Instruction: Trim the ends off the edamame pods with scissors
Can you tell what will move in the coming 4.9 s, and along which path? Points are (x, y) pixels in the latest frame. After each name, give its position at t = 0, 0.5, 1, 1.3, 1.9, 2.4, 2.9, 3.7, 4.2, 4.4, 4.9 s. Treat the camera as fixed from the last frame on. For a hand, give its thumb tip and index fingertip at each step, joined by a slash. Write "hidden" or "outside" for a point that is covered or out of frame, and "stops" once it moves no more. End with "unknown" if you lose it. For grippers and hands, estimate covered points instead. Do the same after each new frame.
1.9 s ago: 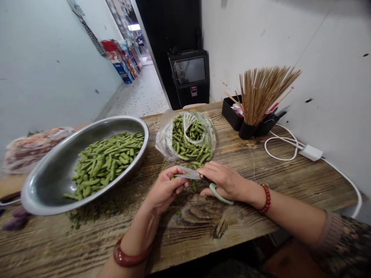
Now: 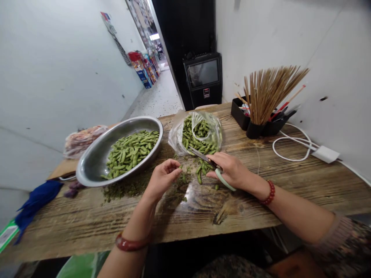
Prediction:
handful of green edamame pods: (179, 167) (190, 162) (189, 167) (189, 167) (188, 164) (186, 165) (188, 166) (179, 163) (184, 174) (184, 170) (188, 164)
left hand: (184, 170)/(182, 168) (196, 165)/(193, 163) (199, 169)/(199, 167) (199, 171)/(199, 168) (193, 167)/(192, 165) (193, 165)/(191, 163) (197, 167)/(194, 167) (181, 161)/(180, 160) (187, 180)/(181, 182) (187, 175)/(184, 176) (191, 167)/(189, 164)
right hand: (208, 175)/(204, 159) (208, 185)/(203, 162) (207, 187)/(202, 168) (208, 186)/(203, 169) (208, 176)/(205, 162) (207, 188)/(201, 165) (206, 191)/(200, 165) (208, 178)/(204, 160) (209, 178)/(204, 159) (209, 178)/(204, 160) (207, 189)/(202, 167)

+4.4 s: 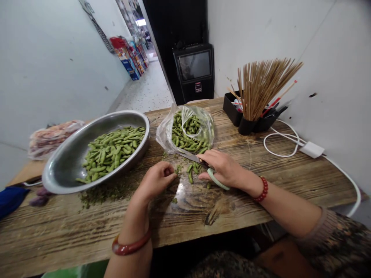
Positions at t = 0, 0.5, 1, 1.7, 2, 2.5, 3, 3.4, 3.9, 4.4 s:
scissors with mint green handles: (205, 164) (204, 170) (202, 173) (203, 172) (205, 168) (203, 171) (202, 172) (205, 164) stops
handful of green edamame pods: (174, 171) (178, 164) (176, 168) (176, 166) (180, 167) (176, 166) (177, 168) (174, 165) (187, 165) (178, 165)
left hand: (177, 176)/(174, 177) (181, 168)/(179, 164) (186, 171)/(185, 170) (184, 170)/(183, 167) (185, 171)/(182, 170) (182, 167)/(181, 163) (186, 170)/(185, 168) (179, 165)/(179, 161) (190, 169)/(190, 168) (187, 165)/(186, 166)
right hand: (200, 178)/(195, 159) (199, 190)/(193, 166) (197, 190)/(192, 170) (198, 186)/(194, 170) (198, 183)/(196, 170) (198, 191)/(192, 167) (197, 190)/(193, 168) (199, 178)/(196, 161) (200, 174)/(197, 157) (200, 175)/(197, 157)

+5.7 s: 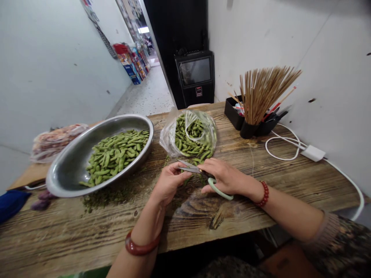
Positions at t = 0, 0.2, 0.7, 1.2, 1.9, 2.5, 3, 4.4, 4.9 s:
scissors with mint green handles: (206, 175) (205, 175) (206, 175) (208, 167) (206, 173) (206, 175) (210, 165) (208, 173) (207, 175)
handful of green edamame pods: (183, 171) (182, 171) (182, 172) (180, 165) (181, 169) (182, 169) (173, 172) (183, 168) (179, 173)
left hand: (193, 173)/(190, 170) (193, 174)/(190, 170) (191, 175)/(187, 172) (182, 163)/(179, 165) (190, 169)/(188, 168) (188, 170)/(188, 170) (177, 161)/(177, 168) (189, 170)/(189, 170) (191, 173)/(193, 173)
right hand: (202, 194)/(198, 173) (201, 192)/(198, 174) (203, 189)/(201, 176) (203, 181)/(201, 168) (202, 192)/(197, 171) (201, 189)/(198, 172) (205, 179)/(202, 164) (205, 194)/(198, 170) (204, 193)/(201, 175)

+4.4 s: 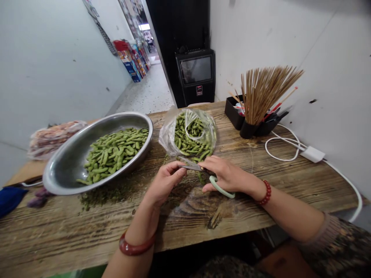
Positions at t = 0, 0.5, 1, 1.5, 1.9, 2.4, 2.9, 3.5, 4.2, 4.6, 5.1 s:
scissors with mint green handles: (208, 172) (206, 174) (206, 174) (207, 172) (205, 172) (206, 169) (205, 173) (203, 175) (218, 150) (226, 144) (225, 141)
left hand: (188, 169)/(188, 169) (190, 172)/(191, 172) (188, 172)/(186, 173) (183, 166)/(177, 164) (189, 169)/(188, 167) (186, 167)/(185, 165) (189, 171)/(190, 168) (190, 171)/(187, 179) (115, 136)/(118, 144) (156, 130)/(153, 122) (179, 114)/(179, 110)
right hand: (203, 194)/(197, 170) (203, 192)/(200, 175) (202, 188)/(201, 175) (202, 191)/(198, 168) (200, 192)/(197, 170) (201, 186)/(197, 165) (202, 189)/(196, 168) (199, 186)/(197, 173) (207, 157)/(208, 144) (215, 144)/(213, 137) (215, 142)/(214, 137)

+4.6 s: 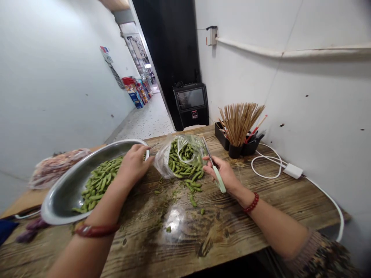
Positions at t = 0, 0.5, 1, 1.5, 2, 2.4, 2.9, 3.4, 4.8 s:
scissors with mint green handles: (214, 166) (213, 163) (214, 165) (215, 164) (207, 173) (208, 172) (207, 174) (206, 173) (205, 177)
left hand: (154, 156)/(152, 149) (175, 140)/(175, 136) (178, 130)/(182, 134) (175, 144)/(176, 137) (219, 265)/(223, 236) outside/(217, 239) (167, 211)/(164, 196) (209, 212)/(210, 194) (178, 192)/(176, 183)
right hand: (203, 167)/(203, 160) (204, 165)/(205, 160) (204, 164)/(204, 160) (206, 163)/(205, 158) (200, 178)/(196, 169) (202, 174)/(198, 167) (201, 176)/(199, 176) (201, 177)/(198, 175) (200, 181)/(201, 183)

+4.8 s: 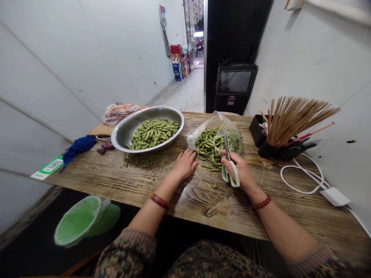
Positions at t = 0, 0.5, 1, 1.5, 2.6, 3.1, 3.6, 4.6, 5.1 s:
scissors with mint green handles: (228, 158) (230, 158) (226, 158) (225, 162) (223, 166) (219, 169) (219, 169) (225, 166) (220, 168)
green edamame pod: hidden hidden hidden (204, 167) (208, 159) (205, 162) (205, 162) stops
left hand: (198, 162)/(197, 154) (189, 161)/(191, 157) (202, 166)/(204, 168) (200, 166)/(204, 167) (210, 160)/(211, 160) (211, 165)/(212, 164) (211, 164)/(212, 165) (207, 160)/(206, 158) (207, 160)/(206, 157)
right hand: (222, 160)/(222, 162) (223, 158)/(221, 159) (219, 162)/(218, 151) (216, 167)/(217, 154) (217, 174)/(218, 156) (211, 180)/(213, 158) (212, 179)/(212, 161) (216, 173)/(218, 156) (214, 177)/(214, 159)

